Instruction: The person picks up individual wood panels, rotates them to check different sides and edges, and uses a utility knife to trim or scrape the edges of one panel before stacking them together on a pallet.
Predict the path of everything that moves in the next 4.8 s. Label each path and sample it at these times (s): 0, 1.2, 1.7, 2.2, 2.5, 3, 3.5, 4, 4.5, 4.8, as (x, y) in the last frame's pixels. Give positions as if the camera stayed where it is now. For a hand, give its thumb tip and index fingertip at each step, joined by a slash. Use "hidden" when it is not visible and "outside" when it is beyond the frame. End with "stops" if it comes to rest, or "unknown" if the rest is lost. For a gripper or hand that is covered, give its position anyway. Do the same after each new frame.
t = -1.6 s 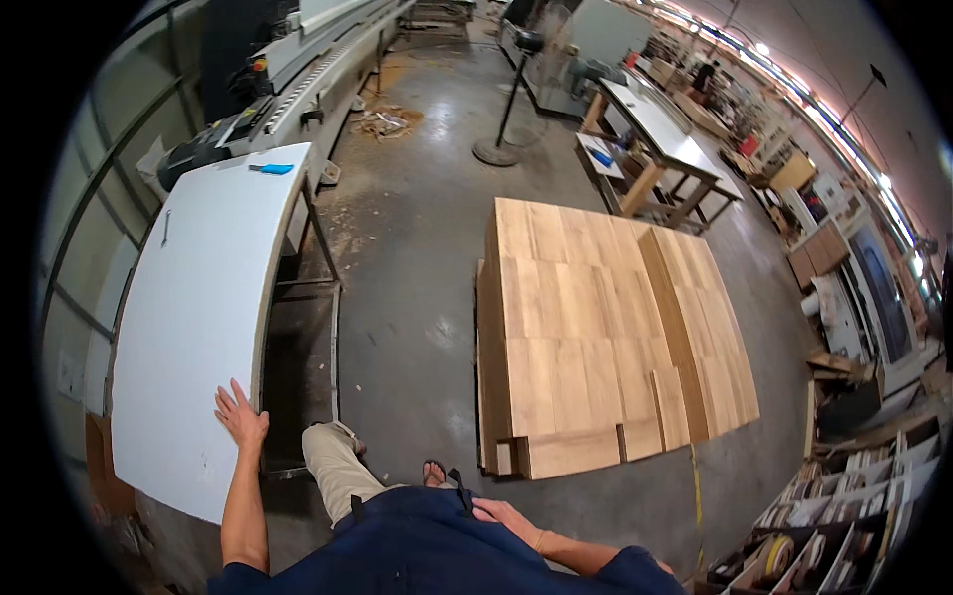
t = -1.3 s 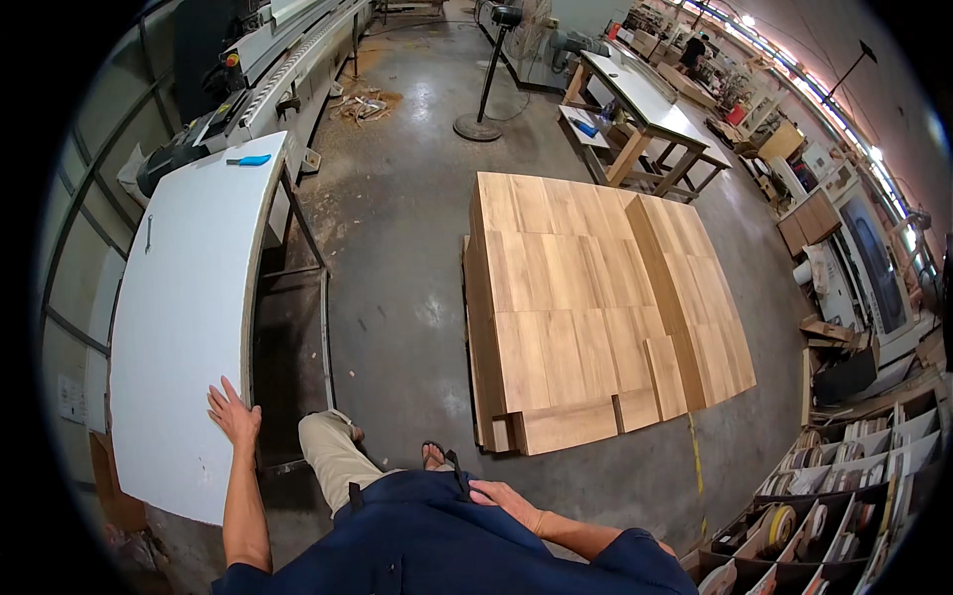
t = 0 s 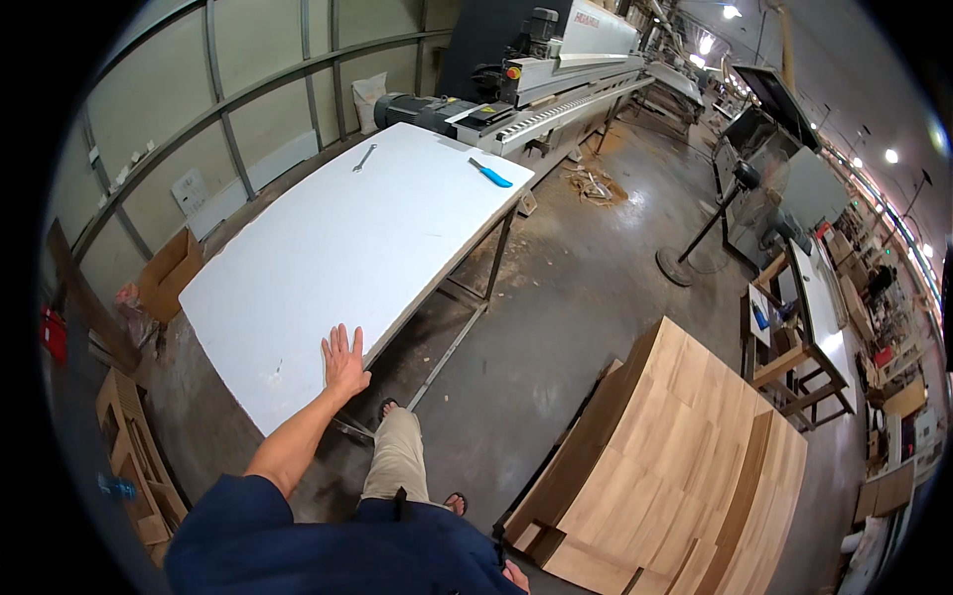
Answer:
light oak wood panel: hidden hidden (476, 125) (476, 125) (476, 125) (476, 126) (457, 140) (390, 178) stops
left hand: (366, 376)/(355, 329) (364, 380)/(353, 333) (390, 349)/(361, 315) (416, 250)/(400, 241) (441, 181)/(430, 179) (455, 143)/(454, 152) (429, 168)/(428, 172) (357, 213)/(353, 219) (373, 201)/(353, 194) (374, 201)/(354, 195)
right hand: (497, 569)/(496, 558) (511, 520)/(505, 515) (518, 430)/(512, 436) (529, 365)/(527, 365) (550, 302)/(544, 303) (567, 273)/(561, 284) (553, 272)/(548, 280) (545, 282)/(531, 261) stops

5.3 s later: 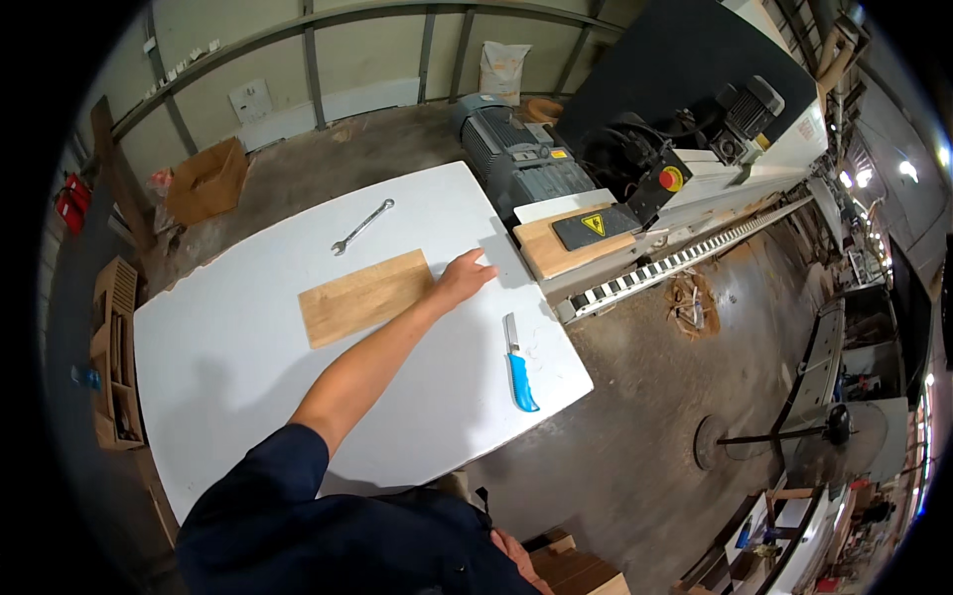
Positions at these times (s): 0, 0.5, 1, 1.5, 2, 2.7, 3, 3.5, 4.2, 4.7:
light oak wood panel: (569, 244) (551, 247) (439, 294) (388, 377) (395, 372) (491, 407) (452, 401) (433, 407) (424, 399) (371, 380)
blue utility knife: (518, 367) (518, 367) (518, 367) (518, 367) (518, 367) (518, 367) (518, 367) (519, 362) (460, 369) (425, 382)
left hand: (496, 272)/(482, 252) (499, 244)/(499, 243) (381, 322)/(383, 313) (334, 388)/(336, 379) (345, 359)/(344, 350) (440, 407)/(444, 388) (436, 399)/(440, 392) (401, 385)/(401, 359) (401, 379)/(406, 372) (431, 383)/(436, 366)
right hand: (488, 559)/(491, 532) (486, 563)/(491, 542) (525, 496)/(535, 465) (461, 365)/(471, 330) (480, 381)/(486, 370) (526, 421)/(532, 404) (546, 436)/(551, 424) (511, 387)/(537, 369) (463, 411)/(469, 390) (434, 432)/(450, 393)

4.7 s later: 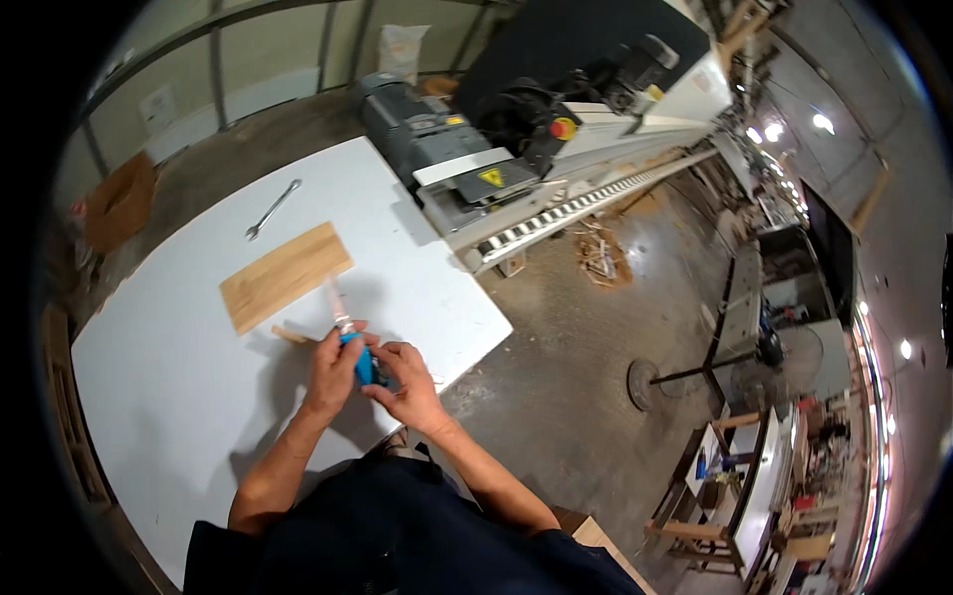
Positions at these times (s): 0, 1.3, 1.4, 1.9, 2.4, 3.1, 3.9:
light oak wood panel: (302, 341) (376, 334) (375, 333) (374, 333) (372, 330) (372, 329) (362, 341)
blue utility knife: (353, 339) (333, 391) (332, 390) (337, 383) (339, 370) (337, 354) (288, 289)
left hand: (359, 340)/(361, 324) (361, 402)/(366, 372) (360, 403)/(366, 372) (363, 393)/(368, 364) (363, 376)/(371, 341) (360, 362)/(378, 341) (325, 275)/(337, 252)
right hand: (370, 390)/(379, 347) (389, 394)/(397, 373) (388, 394)/(397, 375) (388, 395)/(397, 378) (390, 398)/(398, 379) (390, 399)/(397, 387) (389, 403)/(396, 401)

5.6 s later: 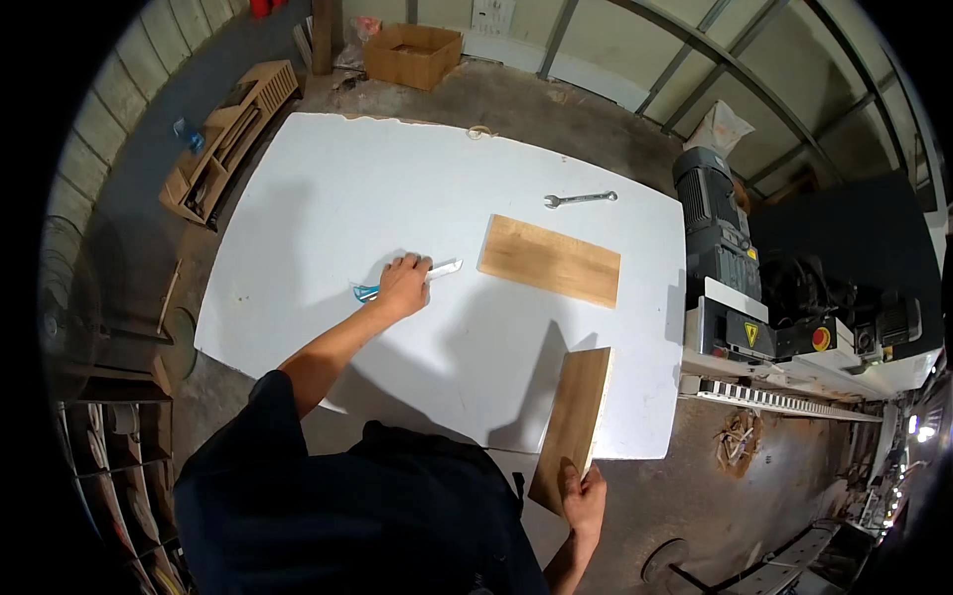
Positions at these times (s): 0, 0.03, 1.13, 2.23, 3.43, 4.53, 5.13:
light oak wood panel: (549, 260) (549, 260) (549, 260) (549, 260) (560, 354) (554, 353) (413, 369)
light oak wood panel: (572, 427) (571, 425) (543, 273) (586, 364) (558, 369) (527, 382) (401, 402)
blue utility knife: (405, 280) (403, 284) (406, 303) stops
left hand: (427, 289)/(427, 262) (427, 293)/(427, 264) (489, 249)/(486, 246) (505, 324)/(518, 311) (496, 323)/(489, 320) (476, 322)/(486, 305) (310, 407)/(302, 383)
right hand: (573, 467)/(573, 463) (574, 465)/(574, 461) (606, 291)/(606, 288) (655, 410)/(654, 401) (602, 418)/(613, 416) (584, 433)/(588, 428) (511, 413)/(517, 399)

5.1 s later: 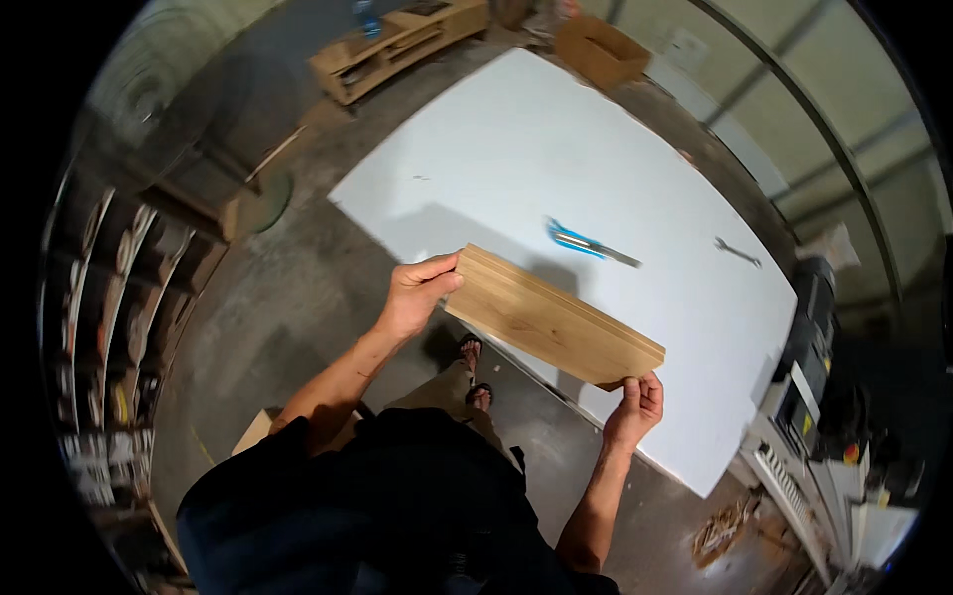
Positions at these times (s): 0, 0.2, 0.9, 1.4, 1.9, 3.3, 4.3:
light oak wood panel: (563, 300) (548, 299) (358, 186) hidden hidden hidden hidden
light oak wood panel: (551, 320) (539, 321) (332, 209) (318, 187) (325, 111) (349, 75) hidden
left hand: (457, 280)/(461, 255) (442, 301)/(443, 273) (260, 219)/(262, 205) (270, 191)/(275, 190) (313, 104)/(317, 111) (341, 94)/(335, 96) (331, 163)/(340, 171)
right hand: (632, 379)/(640, 370) (626, 367)/(632, 352) (421, 206)/(429, 190) (384, 167)/(381, 166) (374, 81)/(374, 79) (353, 119)/(354, 134) (275, 240)/(273, 236)

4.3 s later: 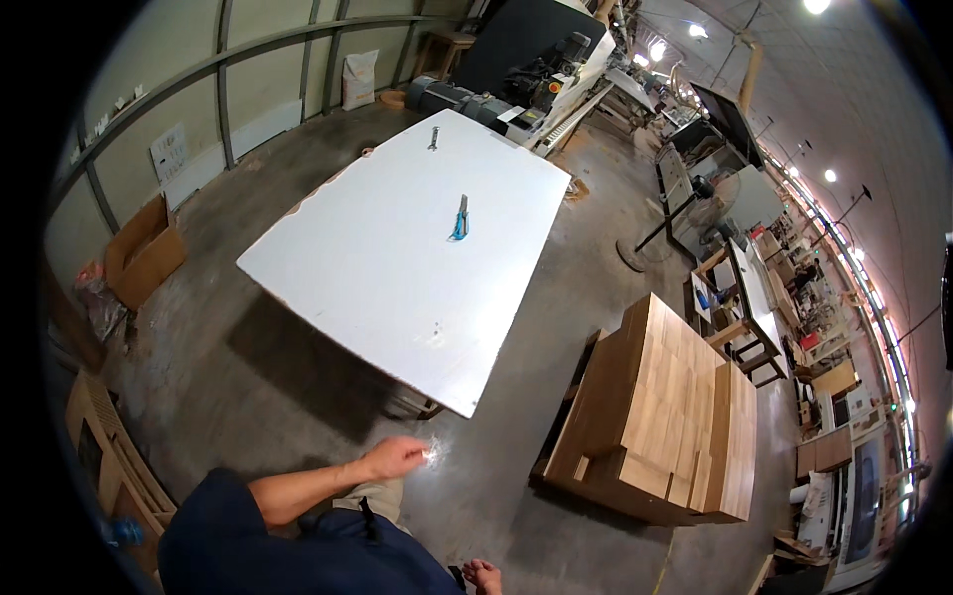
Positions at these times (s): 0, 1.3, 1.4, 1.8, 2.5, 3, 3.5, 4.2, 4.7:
left hand: (419, 462)/(422, 453) (450, 472)/(455, 467) (448, 465)/(454, 458) (462, 449)/(459, 442) (473, 451)/(470, 447) (472, 454)/(468, 450) (475, 457)/(471, 454) stops
right hand: (476, 558)/(472, 563) (543, 461)/(538, 463) (546, 460)/(541, 463) (536, 465)/(530, 467) (535, 472)/(531, 472) (532, 475)/(528, 475) (532, 477)/(528, 478) (529, 483)/(525, 484) (528, 486)/(523, 486)

